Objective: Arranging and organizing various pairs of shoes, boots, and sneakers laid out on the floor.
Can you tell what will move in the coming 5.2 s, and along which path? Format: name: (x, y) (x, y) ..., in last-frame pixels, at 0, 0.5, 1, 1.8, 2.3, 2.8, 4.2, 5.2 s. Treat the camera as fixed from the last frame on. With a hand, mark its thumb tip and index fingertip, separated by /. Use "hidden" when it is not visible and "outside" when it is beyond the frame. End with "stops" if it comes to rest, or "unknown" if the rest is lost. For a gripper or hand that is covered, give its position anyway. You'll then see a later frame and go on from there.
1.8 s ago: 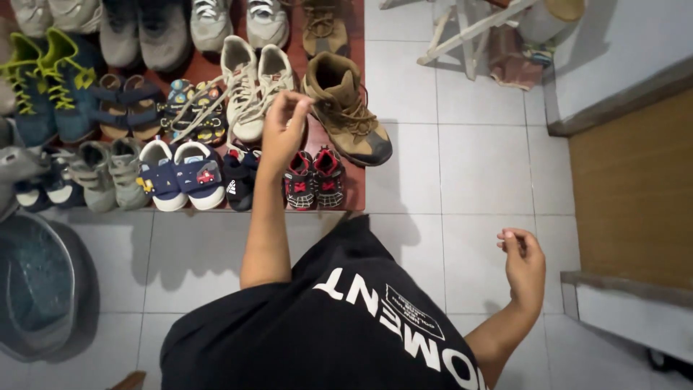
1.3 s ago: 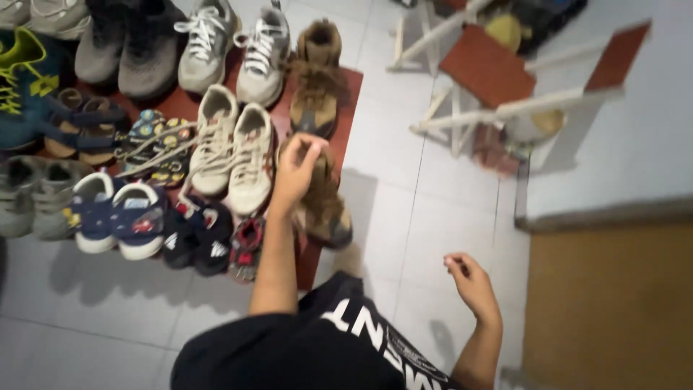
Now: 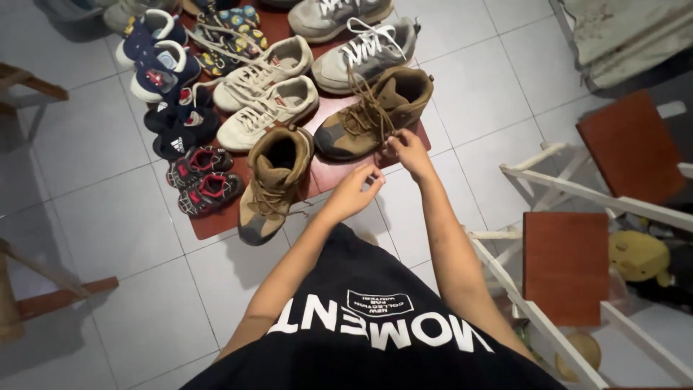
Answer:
brown hiking boot lace: (368, 115) (365, 101) (369, 83) (386, 52) (393, 27) outside (360, 95) (360, 103)
left hand: (382, 178)/(379, 177) (361, 119)/(353, 98) (366, 128)/(354, 108) (364, 130)/(356, 95) (364, 130)/(356, 96) (367, 128)/(356, 100) (365, 99)/(365, 97) (361, 104)/(369, 101)
right hand: (390, 136)/(388, 134) (383, 124)/(384, 127) (391, 103)/(380, 110) (430, 100)/(413, 104) (458, 96)/(438, 100) (505, 112)/(472, 126) (363, 114)/(372, 100) (367, 119)/(368, 103)

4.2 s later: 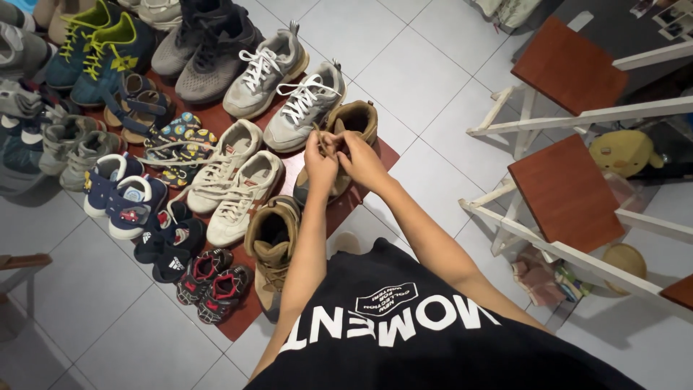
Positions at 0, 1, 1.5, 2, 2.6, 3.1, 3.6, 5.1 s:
brown hiking boot lace: (330, 145) (336, 154) (344, 147) (346, 146) (342, 145) (343, 145) (348, 151) (358, 180)
left hand: (331, 140)/(330, 139) (335, 151)/(339, 144) (340, 144)/(341, 136) (346, 145)/(341, 135) (333, 140)/(327, 131) (323, 120)/(320, 119) (246, 99)/(254, 105) (298, 200)/(301, 193)
right hand: (338, 153)/(338, 138) (343, 154)/(335, 142) (347, 149)/(346, 139) (349, 143)/(351, 138) (350, 149)/(355, 142) (351, 158)/(364, 159) (429, 159)/(430, 163) (325, 103)/(324, 94)

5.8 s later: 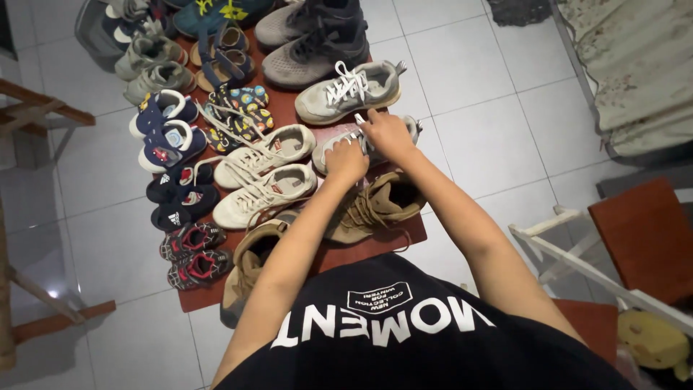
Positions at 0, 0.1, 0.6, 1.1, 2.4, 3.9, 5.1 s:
white lace of gray sneaker: (357, 130) (362, 130) (394, 137) (437, 147) (396, 144) (371, 141) (371, 141)
left hand: (368, 159)/(356, 147) (370, 159)/(356, 143) (390, 160)/(368, 126) (390, 161)/(373, 123) (391, 159)/(369, 120) (390, 150)/(363, 104) (371, 125)/(361, 92)
right hand: (369, 131)/(367, 128) (370, 132)/(370, 130) (378, 115)/(386, 114) (396, 71)/(406, 70) (380, 113)/(367, 95) (368, 68)/(371, 65) (379, 59)/(376, 53)

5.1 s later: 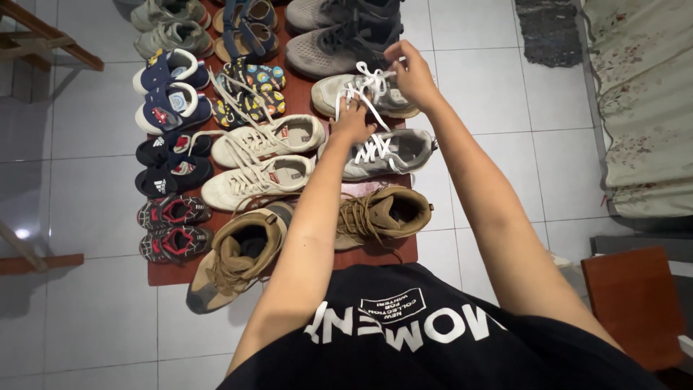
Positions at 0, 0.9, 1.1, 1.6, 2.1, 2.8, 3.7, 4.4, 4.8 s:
white lace of gray sneaker: (369, 85) (362, 87) (363, 84) (360, 88) (355, 90) (352, 90) (353, 95) stops
left hand: (375, 129)/(370, 94) (374, 127)/(368, 97) (373, 126)/(369, 88) (370, 126)/(367, 92) (367, 130)/(364, 97) (367, 131)/(363, 95) (366, 133)/(363, 121) (386, 221)/(396, 199) (484, 221)/(489, 203)
right hand: (391, 62)/(389, 56) (371, 65)/(371, 75) (388, 31)/(387, 45) (382, 57)/(382, 78) (368, 92)/(363, 86) (363, 77)/(358, 91) (425, 176)/(418, 182) (441, 198)/(433, 201) (537, 183)/(527, 183)

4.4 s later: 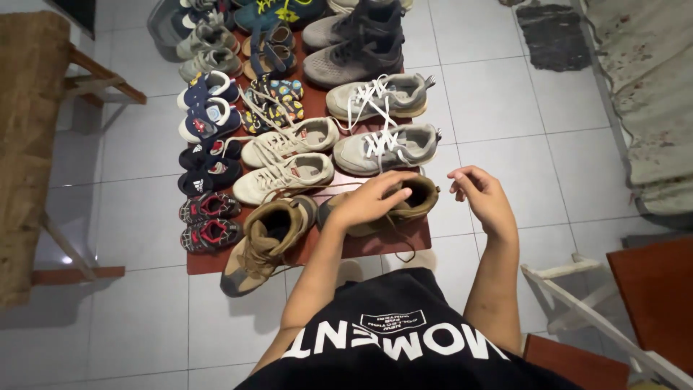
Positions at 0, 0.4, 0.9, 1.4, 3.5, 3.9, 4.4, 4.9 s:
cream sneaker lace: hidden (372, 4) (372, 4) (372, 4) (372, 4) outside outside outside
left hand: (408, 193)/(416, 175) (497, 194)/(500, 179) (537, 162)/(530, 152) (478, 112)/(478, 101) outside outside (397, 8)/outside outside
right hand: (456, 174)/(449, 178) (544, 160)/(534, 163) (580, 119)/(572, 123) (484, 6)/(480, 4) outside outside outside outside

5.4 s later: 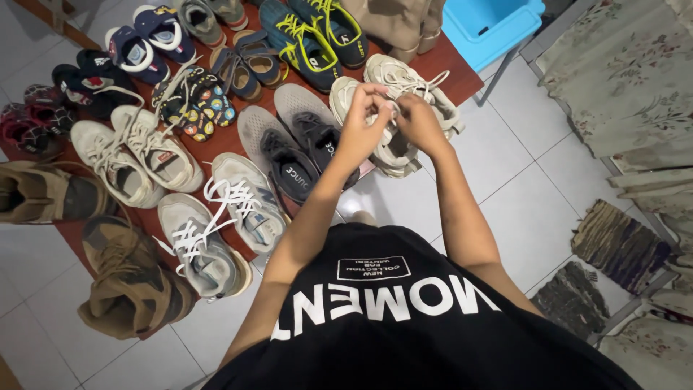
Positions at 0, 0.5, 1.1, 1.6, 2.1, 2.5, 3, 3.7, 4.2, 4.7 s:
cream sneaker lace: (388, 113) (363, 117) (352, 114) stops
cream sneaker lace: (406, 82) (406, 82) (406, 82) (399, 99) (414, 82) (403, 81) (394, 96) (398, 106) (399, 98) (396, 98)
left hand: (390, 108)/(384, 92) (329, 94)/(329, 85) (395, 125)/(394, 119) (396, 110)/(391, 82) (400, 111)/(392, 81) (397, 108)/(394, 91) (403, 100)/(399, 97) (379, 91)/(381, 88) (393, 151)/(386, 133) (428, 151)/(429, 143)
right hand: (395, 115)/(397, 109) (397, 61)/(401, 57) (408, 87)/(400, 83) (410, 95)/(412, 96) (448, 16)/(440, 34) (461, 39)/(446, 36) (405, 107)/(405, 90) (487, 41)/(482, 49) (439, 98)/(439, 95) (426, 108)/(423, 102)

